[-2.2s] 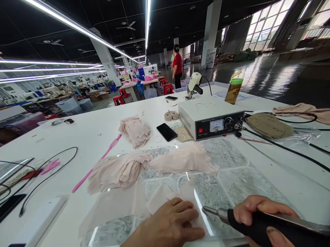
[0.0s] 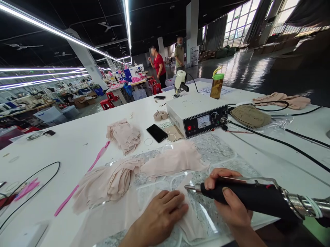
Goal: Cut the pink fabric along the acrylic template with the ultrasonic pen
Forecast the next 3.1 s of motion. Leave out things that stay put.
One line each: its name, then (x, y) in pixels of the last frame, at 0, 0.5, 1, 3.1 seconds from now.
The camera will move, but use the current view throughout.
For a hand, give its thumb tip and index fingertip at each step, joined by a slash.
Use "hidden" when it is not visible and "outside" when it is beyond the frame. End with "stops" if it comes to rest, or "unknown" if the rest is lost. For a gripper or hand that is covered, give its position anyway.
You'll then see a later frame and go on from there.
black ultrasonic cutting pen: (249, 196) (257, 213) (256, 219) (243, 211)
right hand: (225, 186)/(221, 177) (247, 202)/(238, 194) (248, 213)/(239, 206) (240, 203)/(235, 197)

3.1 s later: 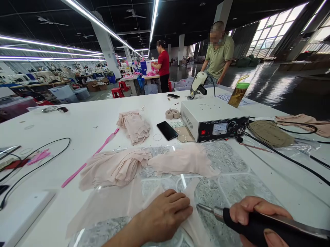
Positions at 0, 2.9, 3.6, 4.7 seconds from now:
black ultrasonic cutting pen: (268, 228) (293, 243) (268, 226) hidden
sheer pink fabric piece with seam: (142, 204) (149, 198) (145, 199) (142, 204)
right hand: (266, 219)/(258, 211) (279, 235)/(270, 221) (256, 218)/(251, 209) unknown

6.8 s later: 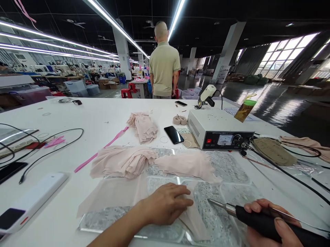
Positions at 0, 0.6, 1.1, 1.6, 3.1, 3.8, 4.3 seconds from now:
black ultrasonic cutting pen: (268, 225) (284, 246) (254, 212) (235, 193) (244, 209) (266, 240) (266, 240)
left hand: (186, 208)/(193, 205) (186, 218)/(191, 208) (189, 222)/(191, 210) (189, 222)/(189, 211) (175, 200)/(171, 202) (176, 206)/(174, 206) (174, 204)/(173, 205)
right hand: (273, 215)/(275, 215) (274, 218)/(271, 215) (248, 200)/(245, 192) (247, 197)/(245, 190) (261, 204)/(262, 201) (225, 232)/(219, 229) (189, 206)/(181, 193)

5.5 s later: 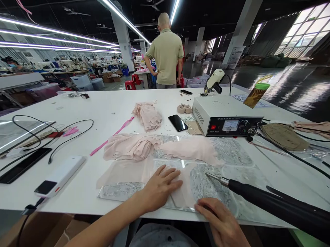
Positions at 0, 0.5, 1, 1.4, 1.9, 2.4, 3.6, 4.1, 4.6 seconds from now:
sheer pink fabric piece with seam: (151, 177) (152, 176) (144, 169) (142, 175) (139, 171) (134, 146) (129, 145) stops
sheer pink fabric piece: (191, 150) (191, 150) (191, 150) (191, 150) (191, 150) (191, 150) (184, 147) (183, 152) (169, 184)
left hand: (171, 186)/(182, 183) (176, 187)/(174, 186) (130, 149)/(136, 152) (121, 177)/(127, 178) (116, 173)/(119, 176) (122, 140)/(122, 137) (171, 153)/(170, 154) (168, 156)/(169, 161) (141, 192)/(137, 199)
right hand: (212, 214)/(196, 207) (189, 173)/(188, 176) (171, 150)/(167, 145) (159, 187)/(151, 189) (153, 174)/(154, 176) (140, 130)/(143, 127) (190, 153)/(191, 147) (186, 157)/(187, 150) (209, 190)/(190, 176)

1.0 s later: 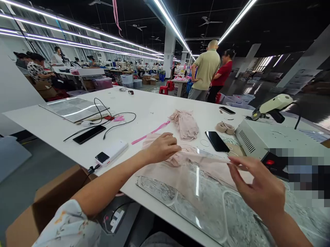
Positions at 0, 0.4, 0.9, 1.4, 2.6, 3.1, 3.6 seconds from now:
sheer pink fabric piece with seam: (186, 175) (176, 179) (176, 174) (169, 147) (165, 145) stops
sheer pink fabric piece: (227, 172) (227, 172) (227, 172) (227, 172) (223, 169) (225, 173) (203, 201)
left hand: (177, 151)/(179, 155) (158, 172)/(162, 175) (156, 167)/(156, 171) (160, 138)/(160, 135) (210, 169)/(207, 169) (215, 172)/(215, 178) (178, 196)/(175, 201)
right hand: (227, 168)/(224, 161) (198, 200)/(189, 198) (198, 185)/(197, 187) (182, 134)/(183, 132) (232, 178)/(235, 172) (228, 181)/(232, 174) (258, 235)/(233, 205)

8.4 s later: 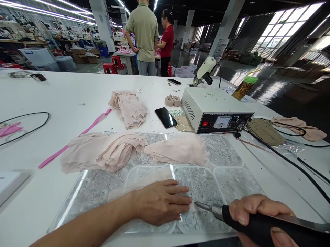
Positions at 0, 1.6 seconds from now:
black ultrasonic cutting pen: (263, 224) (276, 241)
right hand: (278, 226)/(265, 216) (292, 243)/(277, 230)

